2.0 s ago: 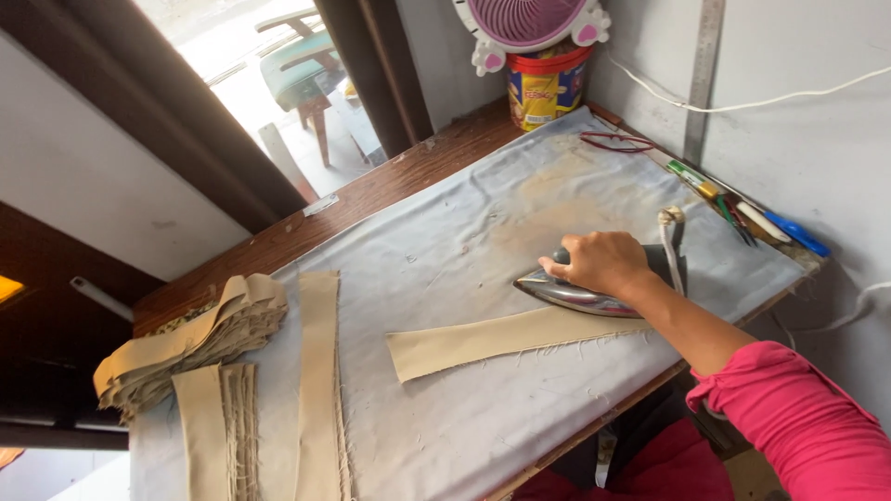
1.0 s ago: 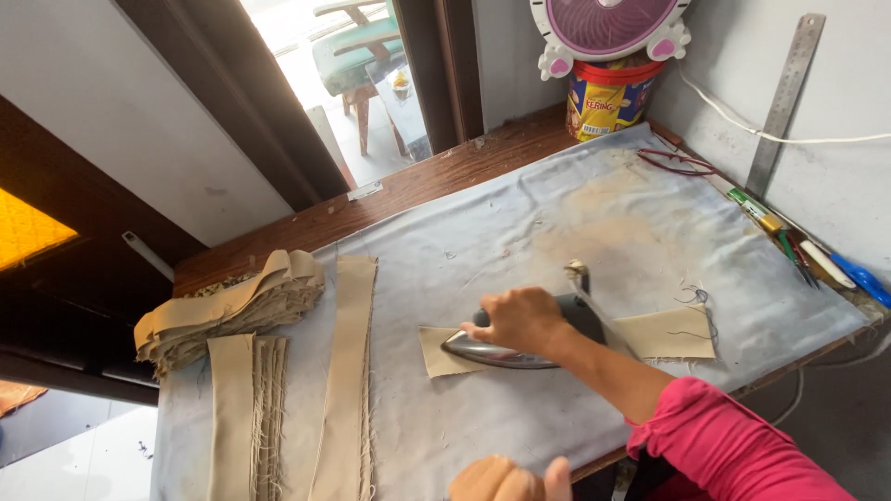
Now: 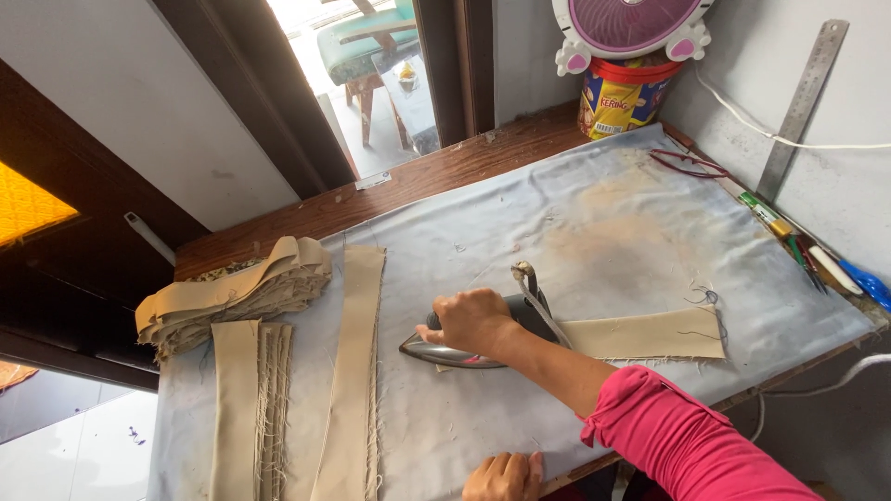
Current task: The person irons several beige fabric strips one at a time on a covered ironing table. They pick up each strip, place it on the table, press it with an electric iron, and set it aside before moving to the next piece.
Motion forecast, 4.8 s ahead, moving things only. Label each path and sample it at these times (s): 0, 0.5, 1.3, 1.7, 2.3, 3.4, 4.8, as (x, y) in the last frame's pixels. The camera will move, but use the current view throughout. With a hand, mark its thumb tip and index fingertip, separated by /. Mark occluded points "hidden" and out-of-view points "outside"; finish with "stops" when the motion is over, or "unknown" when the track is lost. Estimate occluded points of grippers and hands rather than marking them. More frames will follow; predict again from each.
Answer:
dark grey electric iron: (480, 340) (494, 332) (493, 344) (557, 329) (713, 326) (728, 312) (687, 297)
left hand: (532, 450)/(519, 481) (535, 453)/(520, 484) (531, 457)/(514, 490) (514, 444)/(503, 483) (553, 402)/(534, 364) (465, 381)/(440, 361) (468, 382)/(432, 360)
right hand: (421, 330)/(457, 323) (432, 318)/(468, 310) (430, 332)/(464, 320) (497, 309)/(530, 301) (647, 286)/(691, 297) (662, 270)/(702, 280) (624, 262)/(666, 267)

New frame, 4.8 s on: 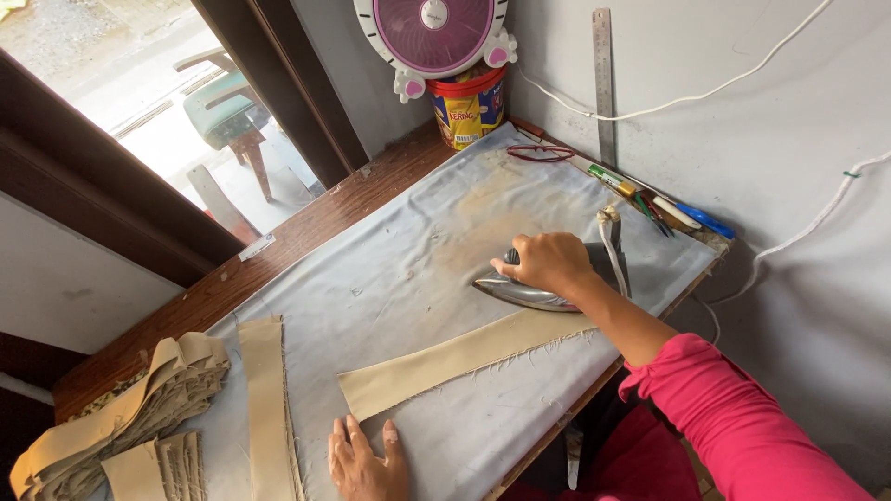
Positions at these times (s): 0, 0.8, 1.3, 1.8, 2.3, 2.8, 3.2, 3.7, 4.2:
dark grey electric iron: (551, 283) (508, 324) (460, 339) (415, 366) (383, 378) (513, 325) (575, 272) (532, 244) (532, 244)
beige fabric strip: (471, 351) (471, 351) (471, 351) (471, 351) (471, 351) (471, 351) (471, 351) (446, 369) (405, 388)
left hand: (388, 428)/(348, 417) (385, 428)/(343, 419) (364, 438)/(333, 428) (324, 467)/(306, 459) (315, 474)/(301, 467) (359, 441)/(335, 431) (361, 431)/(341, 421) (326, 430)/(330, 428) (333, 405)/(348, 403)
right hand: (495, 265)/(532, 259) (446, 317)/(484, 305) (400, 331)/(435, 320) (352, 370)/(388, 353) (320, 382)/(354, 362) (456, 314)/(491, 303) (521, 254)/(556, 247) (476, 365)/(474, 376) (536, 413)/(537, 439)

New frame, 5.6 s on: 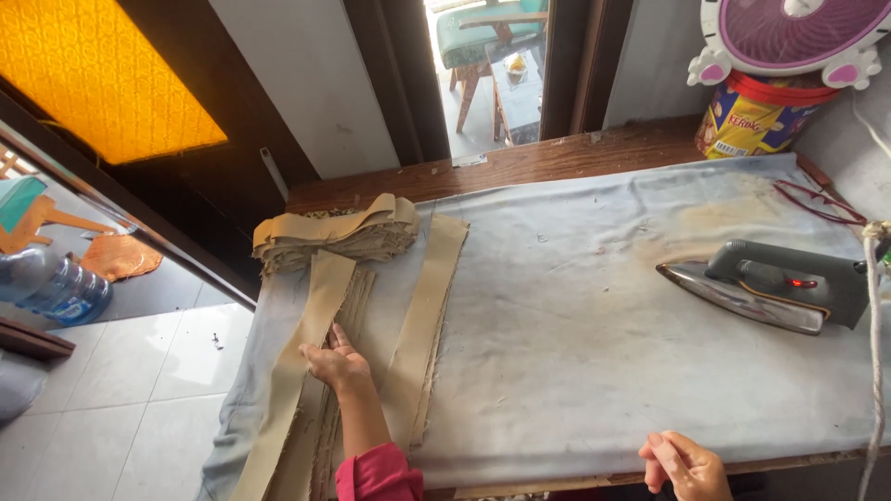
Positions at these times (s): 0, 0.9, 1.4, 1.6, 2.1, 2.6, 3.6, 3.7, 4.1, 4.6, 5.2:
dark grey electric iron: (766, 285) (766, 285) (766, 285) (766, 285) (766, 285) (766, 285) (766, 285) (766, 285) (751, 284) (702, 266) (701, 319)
beige fabric strip: (295, 362) (297, 363) (314, 362) (361, 301) stops
beige fabric strip: (422, 320) (422, 320) (422, 320) (422, 320) (419, 324) (565, 339) (664, 335) (660, 334) (649, 332) stops
left hand: (301, 350)/(312, 354) (310, 373)/(285, 361) (310, 386)/(293, 368) (367, 401)/(352, 384) (394, 417)/(380, 399) (581, 428)/(594, 420) (590, 336)/(596, 297) (590, 339)/(584, 306) (537, 345)/(524, 316) (517, 328)/(505, 311) (514, 331)/(502, 309)
right hand: (652, 437)/(646, 466) (647, 438)/(639, 467) (646, 442)/(639, 467) (644, 443)/(636, 470) (644, 443)/(634, 468) (596, 455)/(599, 411) (751, 391)/(758, 381) (768, 380)/(766, 375) (732, 259)/(774, 255) (667, 236)/(725, 252) (668, 283)/(700, 293)

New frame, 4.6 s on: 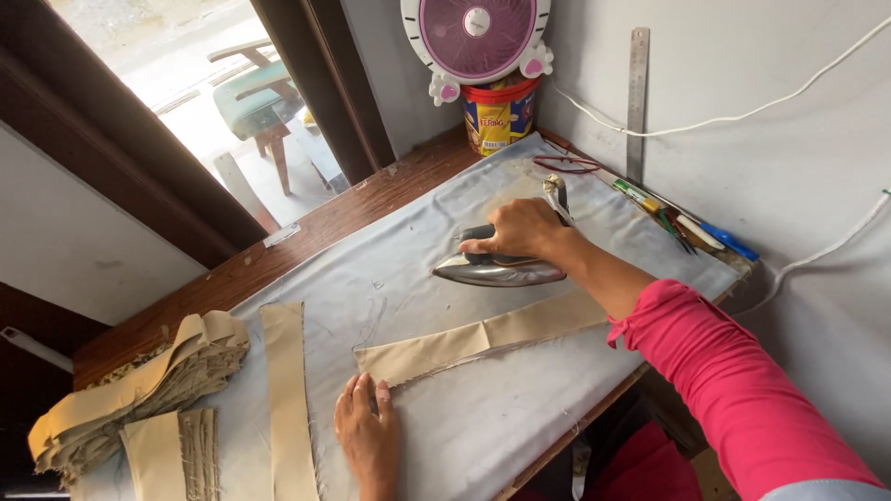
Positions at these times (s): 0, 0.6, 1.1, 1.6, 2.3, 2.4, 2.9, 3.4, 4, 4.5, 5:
dark grey electric iron: (504, 257) (528, 298) (491, 313) (451, 328) (408, 345) (404, 349) (398, 347) (403, 361) (460, 332) (518, 307) (526, 328)
left hand: (382, 388)/(366, 376) (381, 392)/(364, 375) (379, 394)/(360, 375) (346, 406)/(336, 387) (324, 413)/(321, 399) (322, 416)/(318, 400) (315, 418)/(313, 404) (309, 424)/(307, 406) (362, 397)/(341, 381) (370, 398)/(349, 381) (371, 405)/(350, 389)
right hand: (462, 248)/(512, 240) (486, 283)/(515, 278) (441, 301)/(477, 296) (396, 318)/(433, 310) (349, 343)/(386, 326) (343, 351)/(381, 333) (335, 346)/(374, 332) (344, 367)/(381, 343) (408, 333)/(442, 316) (470, 305)/(508, 293) (475, 324)/(508, 318)

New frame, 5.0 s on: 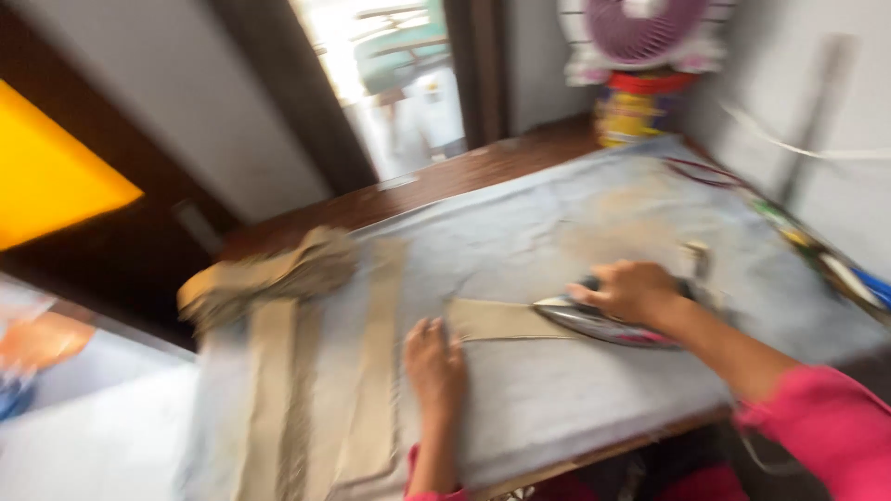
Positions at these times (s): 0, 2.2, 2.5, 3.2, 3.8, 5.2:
dark grey electric iron: (620, 312) hidden (522, 314) (641, 297) (729, 285) (620, 288)
left hand: (452, 341)/(437, 322) (427, 438)/(424, 422) (436, 441)/(420, 422) (496, 343)/(479, 313) (492, 343)/(466, 317) (466, 338)/(448, 317)

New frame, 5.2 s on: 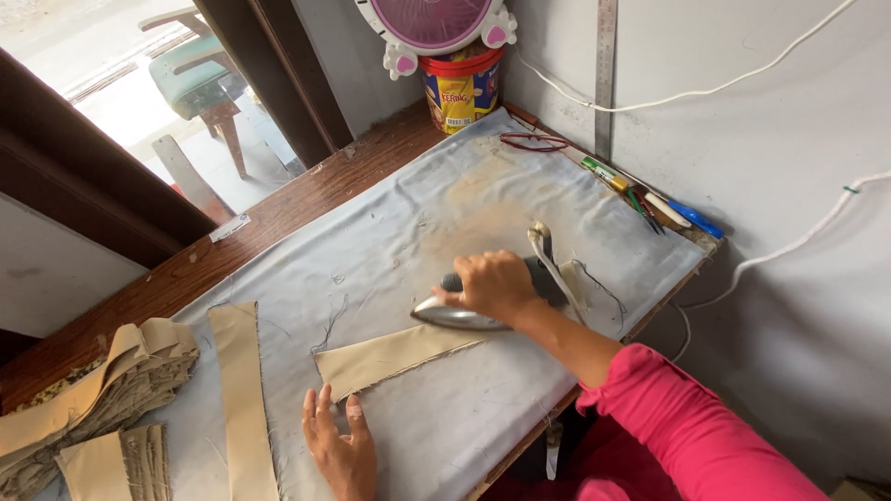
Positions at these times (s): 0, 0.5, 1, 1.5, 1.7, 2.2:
dark grey electric iron: (490, 299) (453, 310) (374, 333) (366, 346) (397, 359) (567, 278)
left hand: (352, 404)/(327, 387) (308, 427)/(296, 412) (282, 445)/(273, 433) (277, 449)/(271, 429) (309, 420)/(294, 397) (358, 398)/(329, 378)
right hand: (436, 290)/(474, 281) (394, 303)/(436, 292) (311, 335)/(350, 322) (303, 345)/(341, 328) (336, 355)/(377, 332) (514, 246)/(555, 251)

